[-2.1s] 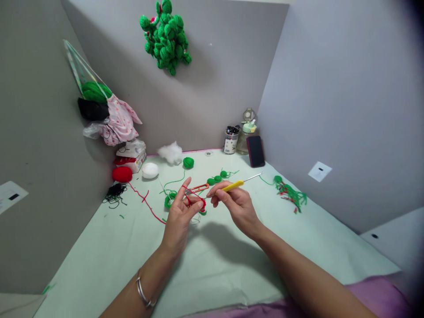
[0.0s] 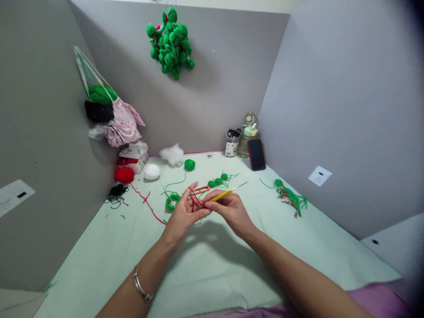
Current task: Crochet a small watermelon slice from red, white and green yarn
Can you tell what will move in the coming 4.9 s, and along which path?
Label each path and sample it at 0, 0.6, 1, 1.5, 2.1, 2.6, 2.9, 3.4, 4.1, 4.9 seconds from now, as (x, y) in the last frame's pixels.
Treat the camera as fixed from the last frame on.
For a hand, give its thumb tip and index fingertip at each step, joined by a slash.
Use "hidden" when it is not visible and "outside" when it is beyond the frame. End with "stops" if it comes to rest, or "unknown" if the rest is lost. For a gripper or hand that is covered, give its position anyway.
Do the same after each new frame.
yellow crochet hook: (222, 195) (297, 198) (234, 224) (219, 224) (203, 230) (202, 223) (206, 214) (198, 218) (201, 232) (213, 292)
small red crochet piece: (201, 205) (306, 227) (240, 257) (225, 252) (209, 258) (207, 248) (211, 233) (207, 244) (192, 269) (198, 248)
red yarn strand: (150, 208) (208, 221) (172, 253) (178, 237) (185, 232) (168, 218) (173, 220) (139, 211) stops
white yarn strand: hidden hidden (162, 213) (142, 162) (192, 189) (149, 174) (183, 215) (184, 213) (165, 216) (188, 228)
left hand: (213, 207)/(201, 183) (127, 205)/(128, 198) (161, 209)/(155, 211) (126, 140)/(149, 144) (189, 154)/(203, 157) (140, 139)/(140, 138) (179, 193)/(181, 192) (174, 193)/(184, 199) (166, 209)/(169, 212) (194, 242)/(198, 219)
right hand: (205, 202)/(205, 202) (296, 215)/(291, 215) (238, 253)/(231, 250) (221, 247)/(215, 244) (200, 253)/(193, 246) (198, 244)/(192, 241) (202, 227)/(195, 229) (197, 236)/(194, 240) (187, 257)/(183, 244) (203, 257)/(188, 255)

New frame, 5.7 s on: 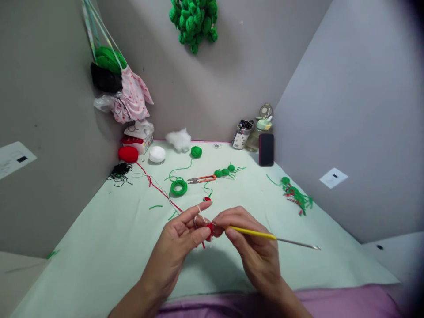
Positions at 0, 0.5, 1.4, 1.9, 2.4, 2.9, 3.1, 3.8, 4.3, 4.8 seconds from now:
yellow crochet hook: (252, 232) (254, 214) (252, 222) (251, 218) (252, 214) (264, 222) (268, 237) (257, 220) (255, 222) (251, 221)
small red crochet piece: (210, 229) (210, 230) (217, 234) (214, 229) (214, 228) (210, 229) (209, 230) (226, 231) (226, 234) (224, 234)
white yarn strand: (201, 213) (203, 214) (209, 216) (207, 214) (207, 214) (205, 214) (203, 214) (208, 215) stops
left hand: (214, 223)/(210, 199) (215, 221)/(211, 202) (223, 231)/(217, 206) (212, 221)/(215, 206) (220, 227)/(215, 205) (218, 227)/(215, 205) (218, 228)/(214, 205) (205, 214)/(212, 203) (222, 231)/(219, 203) (220, 229)/(219, 205)
right hand: (225, 226)/(213, 227) (235, 216)/(225, 223) (227, 220)/(222, 221) (232, 217)/(226, 220) (238, 211)/(230, 218) (245, 221)/(234, 226) (241, 232)/(229, 236) (239, 220)/(229, 224) (237, 223)/(228, 226) (235, 224)/(227, 228)

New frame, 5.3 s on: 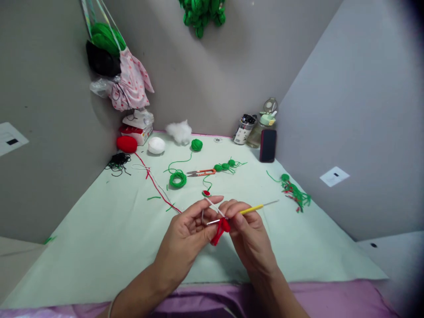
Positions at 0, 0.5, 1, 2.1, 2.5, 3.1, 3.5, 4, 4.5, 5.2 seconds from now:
yellow crochet hook: (248, 210) (246, 207) (246, 219) (258, 234) (255, 230) (255, 231) (254, 231) (251, 253) (249, 250) (261, 218)
small red crochet piece: (224, 225) (220, 225) (215, 225) (217, 219) (216, 216) (214, 216) (215, 217) (216, 215) (213, 221) (208, 225)
white yarn strand: (212, 205) (207, 201) (200, 205) (204, 204) (203, 201) (201, 201) (201, 206) (201, 200) (204, 202) (200, 207)
left hand: (226, 223)/(223, 198) (212, 215)/(213, 195) (204, 213)/(209, 199) (212, 209)/(209, 199) (212, 208)/(207, 190) (212, 207)/(208, 195) (217, 211)/(212, 196) (217, 209)/(207, 187) (217, 211)/(210, 187) (212, 217)/(209, 192)
right hand: (237, 213)/(229, 217) (232, 211)/(224, 218) (221, 216)/(214, 226) (221, 217)/(218, 220) (221, 213)/(217, 214) (220, 214)/(218, 214) (221, 213)/(218, 213) (226, 222)/(218, 220) (227, 228)/(217, 219) (248, 215)/(233, 218)

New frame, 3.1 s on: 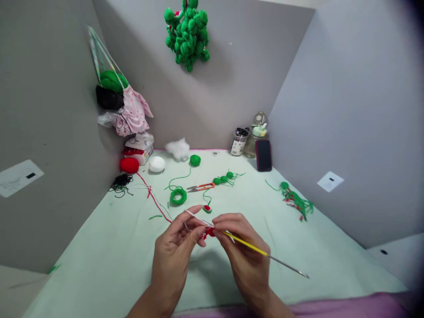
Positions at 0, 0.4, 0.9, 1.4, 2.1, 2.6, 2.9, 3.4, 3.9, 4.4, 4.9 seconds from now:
yellow crochet hook: (246, 244) (246, 243) (244, 266) (242, 263) (251, 230) (243, 240) (239, 260) (237, 270) (245, 256) (241, 238) (242, 239)
small red crochet piece: (209, 231) (210, 232) (211, 230) (209, 236) (205, 241) (206, 241) (207, 248) (210, 248) (209, 236) (206, 236) (204, 242)
white yarn strand: (197, 218) (198, 223) (197, 217) (200, 218) (197, 223) (198, 222) (200, 224) (204, 223) (199, 222) stops
left hand: (207, 223)/(203, 211) (212, 227)/(207, 212) (211, 225)/(203, 204) (210, 226)/(206, 203) (208, 233)/(205, 208) (211, 229)/(205, 206) (211, 232)/(211, 211) (215, 234)/(214, 213) (212, 229)/(208, 209) (210, 231)/(202, 207) (200, 220)/(204, 207)
right hand: (215, 229)/(212, 229) (216, 228)/(212, 229) (222, 237)/(212, 235) (222, 242)/(211, 235) (239, 229)/(226, 232) (222, 236)/(212, 233) (217, 243)/(204, 237) (216, 246)/(205, 239) (218, 241)/(209, 235) (220, 236)/(213, 235) (220, 238)/(212, 238)

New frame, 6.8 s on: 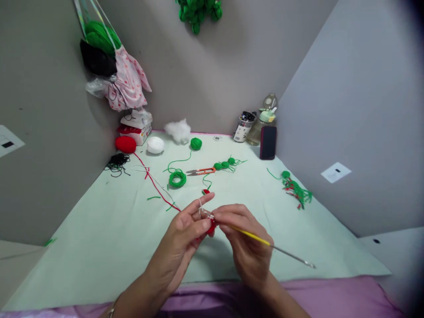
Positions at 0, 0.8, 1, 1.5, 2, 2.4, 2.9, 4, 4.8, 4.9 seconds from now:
yellow crochet hook: (249, 235) (249, 218) (247, 210) (259, 215) (264, 233) (260, 220) (263, 214) (267, 251) (256, 233) (254, 233)
small red crochet piece: (211, 227) (212, 226) (212, 225) (210, 226) (209, 223) (212, 224) (216, 229) (210, 218) (210, 209) (208, 211)
left hand: (215, 216)/(213, 194) (218, 220)/(213, 196) (215, 218)/(212, 198) (209, 219)/(211, 200) (210, 217)/(210, 199) (212, 214)/(212, 198) (207, 212)/(216, 201) (204, 216)/(209, 205) (205, 209)/(205, 207) (204, 208)/(205, 206)
right hand: (219, 224)/(212, 218) (225, 214)/(218, 215) (231, 210)/(224, 211) (240, 215)/(229, 218) (234, 227)/(226, 227) (240, 219)/(230, 220) (244, 217)/(235, 219) (232, 234)/(218, 232) (230, 221)/(218, 218) (228, 222)/(217, 217)

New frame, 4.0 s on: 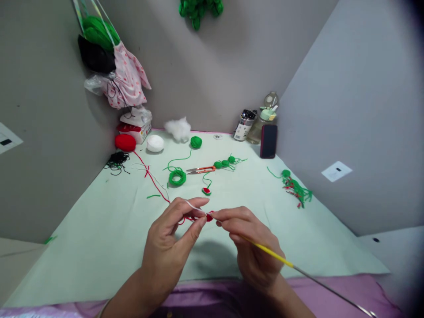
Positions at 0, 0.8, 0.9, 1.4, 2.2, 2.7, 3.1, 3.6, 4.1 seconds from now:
yellow crochet hook: (266, 250) (255, 232) (254, 231) (256, 253) (231, 263) (262, 237) (252, 228) (260, 224) (251, 222)
small red crochet piece: (209, 216) (210, 208) (208, 209) (203, 216) (213, 222) (205, 221) (210, 221) (206, 220) (215, 227)
white yarn strand: (195, 208) (197, 202) (195, 202) (193, 201) (204, 207) (197, 202) (201, 204) (201, 205) (206, 209)
left hand: (204, 214)/(209, 203) (205, 207)/(205, 205) (204, 207)/(204, 205) (203, 208)/(204, 200) (218, 219)/(216, 197) (210, 215)/(208, 193) (215, 217)/(213, 194) (211, 211)/(213, 195) (221, 222)/(218, 201)
right hand: (232, 233)/(218, 231) (229, 220)/(218, 217) (227, 221)/(217, 216) (225, 228)/(211, 227) (217, 232)/(204, 229) (234, 226)/(222, 223) (227, 216)/(217, 215) (230, 217)/(221, 214) (229, 217)/(220, 217)

